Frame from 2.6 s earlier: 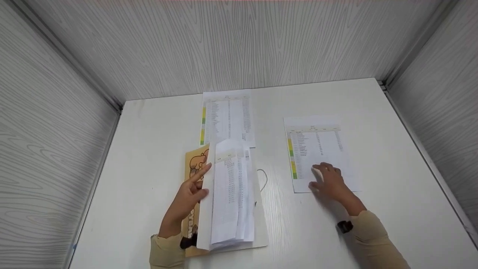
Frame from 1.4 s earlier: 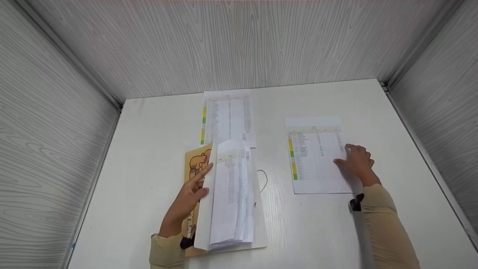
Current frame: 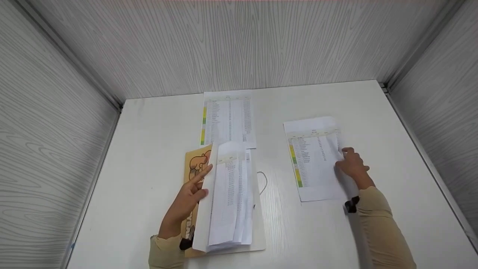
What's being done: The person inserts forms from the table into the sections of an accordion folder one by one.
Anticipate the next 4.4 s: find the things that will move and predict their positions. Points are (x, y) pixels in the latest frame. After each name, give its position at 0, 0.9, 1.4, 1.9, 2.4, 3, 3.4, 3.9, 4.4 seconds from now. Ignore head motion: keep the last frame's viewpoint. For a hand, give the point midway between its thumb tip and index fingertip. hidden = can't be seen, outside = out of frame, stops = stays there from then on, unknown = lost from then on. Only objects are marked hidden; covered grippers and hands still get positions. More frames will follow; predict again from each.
printed form with half-filled table: (318, 158) (325, 158) (329, 155) (316, 153) (298, 157) (286, 164) (279, 165) (279, 166) (274, 175)
right hand: (339, 153) (340, 153) (347, 150) (334, 147) (314, 150) (301, 157) (293, 158) (294, 160) (290, 168)

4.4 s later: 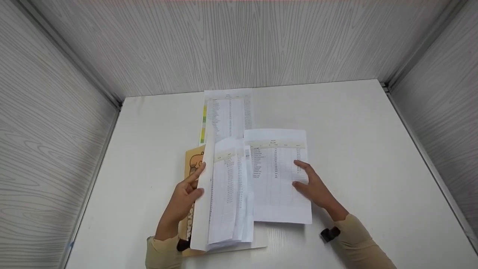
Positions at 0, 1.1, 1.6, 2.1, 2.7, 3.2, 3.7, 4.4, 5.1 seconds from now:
printed form with half-filled table: (275, 175) (264, 191) (259, 191) (258, 192) (257, 189) (258, 192) (257, 194) stops
right hand: (290, 168) (273, 181) (269, 178) (270, 180) (266, 178) (264, 181) (264, 179) (255, 181) (255, 176)

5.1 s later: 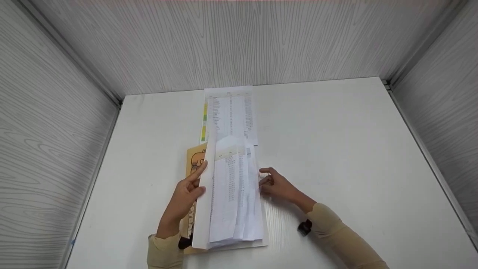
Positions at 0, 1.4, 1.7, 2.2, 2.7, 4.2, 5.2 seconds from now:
printed form with full table: (229, 117) (230, 116) (233, 117) (233, 117) (235, 117) (291, 142) (300, 161)
right hand: (256, 175) (255, 140) (261, 142) (259, 134) (259, 134) (322, 166) (318, 155)

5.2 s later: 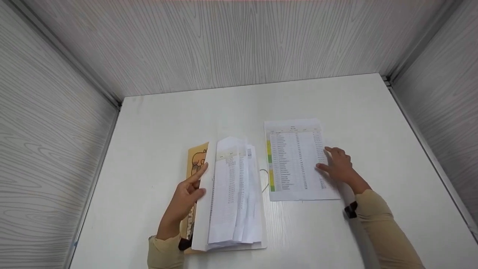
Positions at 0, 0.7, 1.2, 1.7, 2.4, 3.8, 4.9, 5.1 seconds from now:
printed form with full table: (300, 159) (298, 159) (297, 159) (298, 159) (310, 154) (267, 182) (255, 189) (252, 189)
right hand: (318, 153) (312, 153) (310, 152) (315, 155) (330, 149) (288, 170) (275, 174) (272, 175)

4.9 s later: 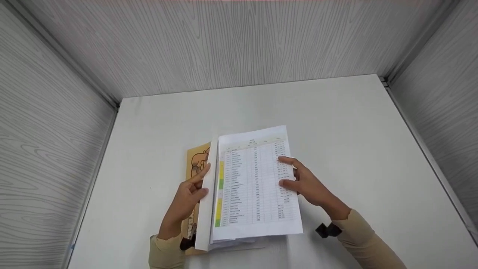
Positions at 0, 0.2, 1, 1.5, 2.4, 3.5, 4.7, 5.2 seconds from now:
printed form with full table: (255, 183) (252, 183) (240, 182) (235, 185) (233, 185) (231, 185) (230, 189) (226, 188)
right hand: (276, 167) (273, 168) (255, 167) (245, 173) (242, 162) (239, 160) (236, 164) (231, 164)

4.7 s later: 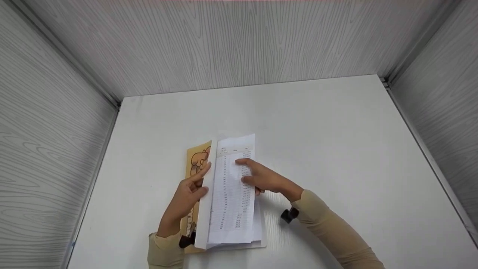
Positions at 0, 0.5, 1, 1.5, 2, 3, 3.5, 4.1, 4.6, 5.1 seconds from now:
left hand: (206, 172) (208, 173) (209, 171) (209, 172) (211, 172) (214, 172) (215, 170) (216, 171) (231, 174) (246, 181)
right hand: (235, 166) (230, 165) (234, 160) (227, 166) (228, 179) (245, 175) (257, 181) stops

